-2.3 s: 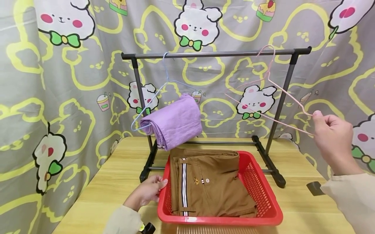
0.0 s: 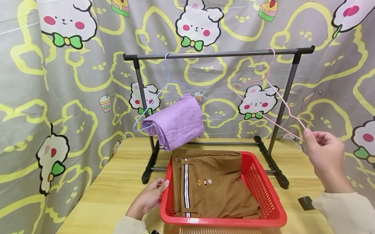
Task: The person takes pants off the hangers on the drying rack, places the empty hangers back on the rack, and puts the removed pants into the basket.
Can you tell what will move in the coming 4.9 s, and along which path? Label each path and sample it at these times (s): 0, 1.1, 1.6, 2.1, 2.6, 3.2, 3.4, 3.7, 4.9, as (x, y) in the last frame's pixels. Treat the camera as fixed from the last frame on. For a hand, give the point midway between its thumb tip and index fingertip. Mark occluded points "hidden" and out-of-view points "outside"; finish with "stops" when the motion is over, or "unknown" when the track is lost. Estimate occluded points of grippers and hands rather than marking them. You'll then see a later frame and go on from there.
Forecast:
left hand: (169, 184) (168, 184) (162, 174) (130, 119) (147, 112) (149, 112) (148, 111) (145, 109) (144, 106)
right hand: (310, 136) (273, 179) (268, 179) stops

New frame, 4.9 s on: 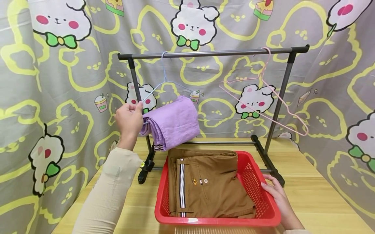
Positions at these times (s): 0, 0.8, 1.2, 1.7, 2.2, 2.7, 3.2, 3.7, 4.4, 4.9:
blue wire hanger: (165, 99) (173, 95) (172, 94) (172, 93) (174, 92) (177, 97) (178, 100) (178, 100) (180, 102) (184, 102)
folded purple pants: (172, 123) (182, 121) (180, 120) (182, 120) (182, 120) (184, 125) (185, 130) (184, 130) (187, 132) (190, 132)
left hand: (138, 106) (141, 108) (141, 108) (141, 108) (138, 109) (139, 113) (137, 117) (136, 117) (138, 118) (143, 117)
right hand: (264, 180) (265, 180) (265, 180) (265, 180) (264, 181) (264, 181) (264, 180) (276, 165) (246, 144) (223, 147)

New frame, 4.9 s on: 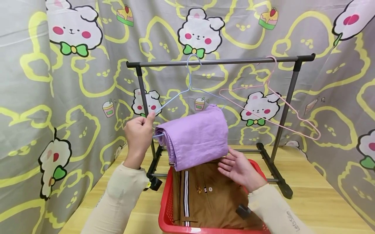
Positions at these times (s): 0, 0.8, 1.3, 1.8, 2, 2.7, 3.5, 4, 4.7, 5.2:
blue wire hanger: (190, 107) (195, 105) (193, 103) (191, 103) (192, 104) (192, 106) (199, 107) stops
folded purple pants: (196, 138) (200, 136) (200, 134) (200, 133) (201, 134) (203, 131) (204, 131) (205, 128) (207, 126) (209, 123)
left hand: (149, 122) (155, 119) (155, 118) (153, 118) (153, 119) (156, 121) (160, 123) (158, 123) (161, 126) (162, 127)
right hand: (228, 154) (211, 150) (212, 144) (211, 138) (207, 136) (211, 127) (213, 123) (212, 121) (214, 121) (216, 120)

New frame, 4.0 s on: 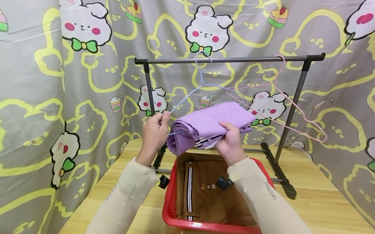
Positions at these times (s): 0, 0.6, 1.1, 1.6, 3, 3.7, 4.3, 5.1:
blue wire hanger: (203, 103) (204, 105) (203, 103) (201, 102) (203, 99) (196, 103) (191, 113) (189, 111)
folded purple pants: (210, 126) (212, 124) (215, 121) (215, 119) (218, 117) (219, 117) (225, 120) (227, 124)
left hand: (165, 120) (168, 123) (168, 124) (167, 124) (170, 129) (167, 128) (164, 129) (160, 127)
right hand: (218, 119) (220, 120) (222, 118) (223, 116) (227, 112) (231, 110) (241, 114) (240, 118)

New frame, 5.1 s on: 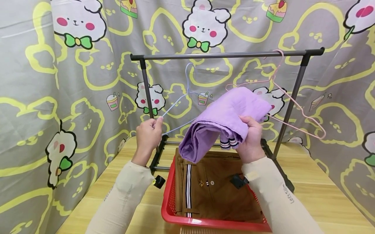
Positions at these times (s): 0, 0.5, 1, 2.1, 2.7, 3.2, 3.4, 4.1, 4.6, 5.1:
folded purple pants: (224, 121) (217, 129) (210, 134) (201, 143) (200, 152) (203, 157) (205, 159) (211, 166) (215, 172) (217, 173)
right hand: (238, 115) (230, 124) (223, 128) (211, 136) (209, 145) (215, 152) (218, 157) (230, 167) (240, 172) (244, 178)

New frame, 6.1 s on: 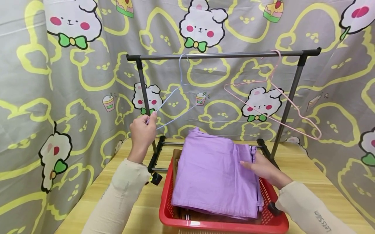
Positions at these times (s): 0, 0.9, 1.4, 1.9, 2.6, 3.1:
blue wire hanger: (179, 102) (176, 94) (174, 100) (174, 99) (179, 101) (179, 101)
left hand: (152, 121) (151, 114) (155, 116) (157, 118) (170, 141) (187, 161)
right hand: (244, 159) (245, 158) (246, 158) (244, 159) (244, 160) (247, 167)

